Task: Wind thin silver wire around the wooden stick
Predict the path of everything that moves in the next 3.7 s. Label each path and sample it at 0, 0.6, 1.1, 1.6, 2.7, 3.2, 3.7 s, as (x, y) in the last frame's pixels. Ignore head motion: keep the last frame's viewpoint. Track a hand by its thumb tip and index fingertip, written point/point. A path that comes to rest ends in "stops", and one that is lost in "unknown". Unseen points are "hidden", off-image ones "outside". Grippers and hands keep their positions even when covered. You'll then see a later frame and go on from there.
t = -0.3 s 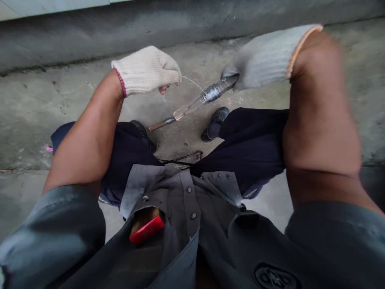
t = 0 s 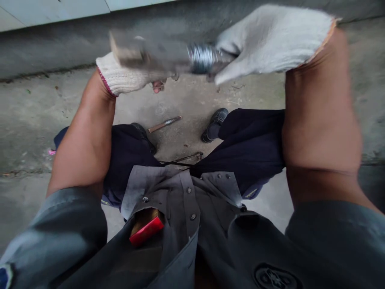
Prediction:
wooden stick with wire coil: (211, 59) outside (210, 51) (206, 56) (207, 87) (208, 46) (211, 59)
thin silver wire: (179, 72) (179, 29) (180, 65) (179, 67) hidden (172, 102) (171, 100)
left hand: (181, 76)/(175, 79) (182, 56)/(181, 67) (175, 78)/(166, 90) (176, 67)/(173, 77) unknown
right hand: (215, 83)/(227, 71) (206, 30)/(209, 18) (220, 48)/(217, 54) (206, 80)/(213, 70) (215, 97)/(216, 93) (217, 47)/(211, 53) (211, 51)/(210, 65)

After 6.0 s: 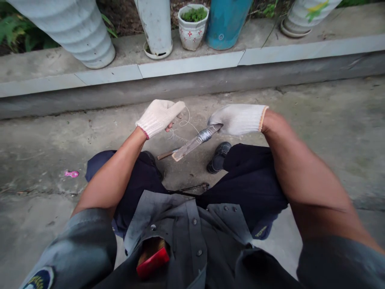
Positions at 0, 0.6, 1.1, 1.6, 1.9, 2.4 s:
wooden stick with wire coil: (209, 132) (213, 134) (214, 133) (212, 138) (213, 139) (207, 133)
thin silver wire: (187, 122) (187, 121) (191, 121) (193, 121) (195, 122) (192, 121)
left hand: (185, 106)/(181, 119) (187, 105)/(180, 111) (182, 122)/(181, 109) (178, 121)/(180, 110) (176, 122)/(181, 115) (176, 119)/(176, 108)
right hand: (226, 130)/(220, 132) (227, 134)/(224, 136) (230, 132)/(225, 134) (229, 137)/(227, 137) (227, 140)/(227, 140) (222, 139)/(220, 137)

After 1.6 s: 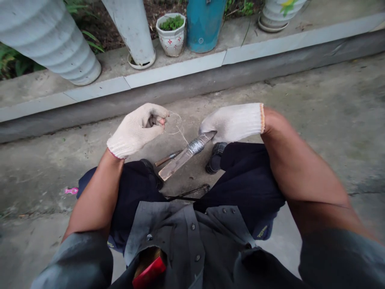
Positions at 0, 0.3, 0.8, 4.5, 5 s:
right hand: (218, 139)/(216, 140) (215, 144)/(215, 144) (210, 142)/(209, 140) unknown

